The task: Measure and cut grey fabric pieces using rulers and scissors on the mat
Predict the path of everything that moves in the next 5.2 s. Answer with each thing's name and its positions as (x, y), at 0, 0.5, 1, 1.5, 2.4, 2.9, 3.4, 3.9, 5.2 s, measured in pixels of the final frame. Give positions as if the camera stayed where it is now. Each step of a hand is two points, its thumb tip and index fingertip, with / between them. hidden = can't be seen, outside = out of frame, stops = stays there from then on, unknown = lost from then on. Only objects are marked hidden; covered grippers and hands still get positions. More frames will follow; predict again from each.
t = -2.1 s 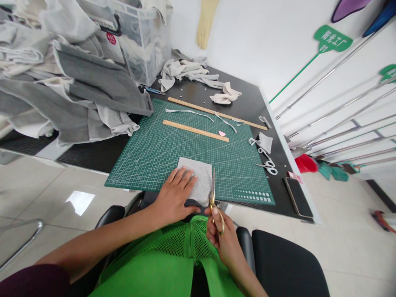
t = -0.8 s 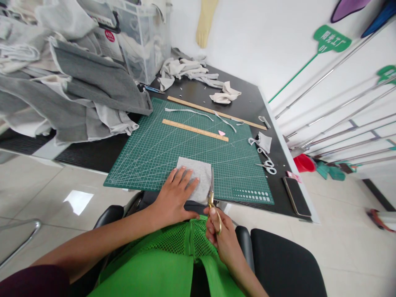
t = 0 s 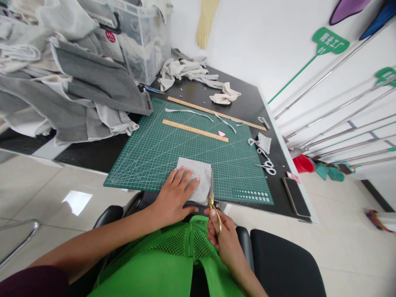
right hand: (212, 210)/(208, 220) (213, 203)/(208, 210) (212, 203)/(207, 210) (211, 203)/(207, 213) (211, 206)/(208, 216) (210, 207)/(207, 216) (213, 204)/(207, 210) (214, 199)/(209, 207) (222, 207)/(210, 213)

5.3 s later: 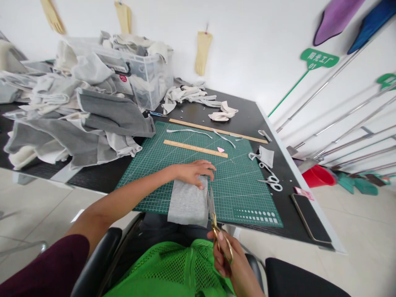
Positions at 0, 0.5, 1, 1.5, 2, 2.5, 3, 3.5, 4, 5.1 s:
gold-handled scissors: (215, 223) (210, 217) (208, 212) (207, 212) (208, 219) (207, 218) (207, 217) (210, 215) (207, 221) (211, 251)
light grey fabric rectangle: (189, 199) (188, 199) (188, 199) (188, 199) (188, 199) (188, 200) (188, 199) (189, 198) (204, 175) (209, 184)
left hand: (202, 188)/(210, 183) (201, 189)/(206, 185) (201, 189)/(206, 183) (201, 192)/(206, 183) (200, 196)/(208, 192) (202, 196)/(208, 191) (199, 191)/(203, 177) (203, 189)/(203, 187) (192, 162)/(192, 157) (192, 200)/(196, 201)
right hand: (219, 230)/(208, 236) (210, 220)/(204, 227) (210, 217)/(204, 225) (207, 218)/(203, 227) (208, 227)/(203, 231) (207, 226)/(202, 231) (206, 225)/(205, 238) (211, 221)/(206, 228) (213, 229)/(203, 233) (219, 272)/(206, 273)

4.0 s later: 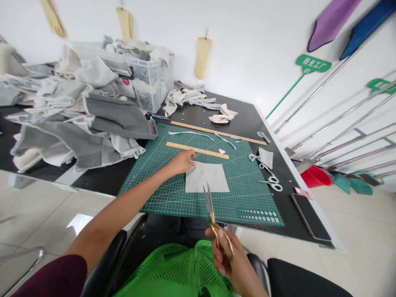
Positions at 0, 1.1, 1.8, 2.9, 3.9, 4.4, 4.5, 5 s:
gold-handled scissors: (213, 221) (217, 251) (205, 236) (204, 233) (202, 230) stops
light grey fabric rectangle: (207, 177) (212, 185) stops
left hand: (195, 163)/(195, 159) (196, 201)/(200, 202) (192, 209)/(200, 209) (192, 212)/(199, 210) stops
right hand: (219, 228)/(209, 233) (227, 270)/(213, 273) (208, 245)/(198, 252) (205, 243)/(199, 251) (202, 238)/(199, 251) stops

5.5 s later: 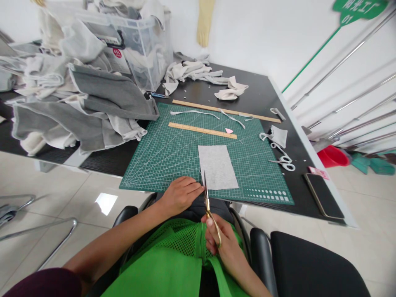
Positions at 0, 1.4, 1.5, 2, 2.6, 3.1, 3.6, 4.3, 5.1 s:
gold-handled scissors: (208, 208) (208, 210) (208, 210) (208, 210) (209, 209) (208, 209) (208, 203) stops
right hand: (208, 217)/(206, 229) (207, 219)/(204, 231) (207, 218)/(203, 230) (209, 219)/(203, 228) (210, 218)/(204, 226) (211, 218)/(204, 225) (209, 212)/(204, 220) (207, 209)/(207, 222) (206, 209)/(207, 222)

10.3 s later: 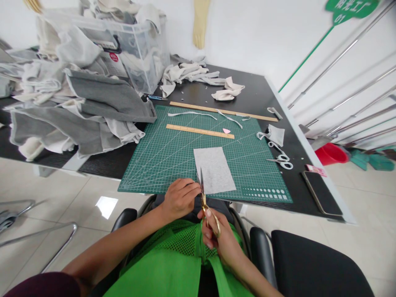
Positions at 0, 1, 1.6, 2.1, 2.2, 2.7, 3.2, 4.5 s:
right hand: (206, 209)/(200, 219) (204, 209)/(206, 224) (205, 211)/(205, 225) (205, 212)/(206, 227) (205, 211)/(207, 227) (206, 207)/(203, 216) (208, 203)/(202, 214) (203, 208)/(204, 219)

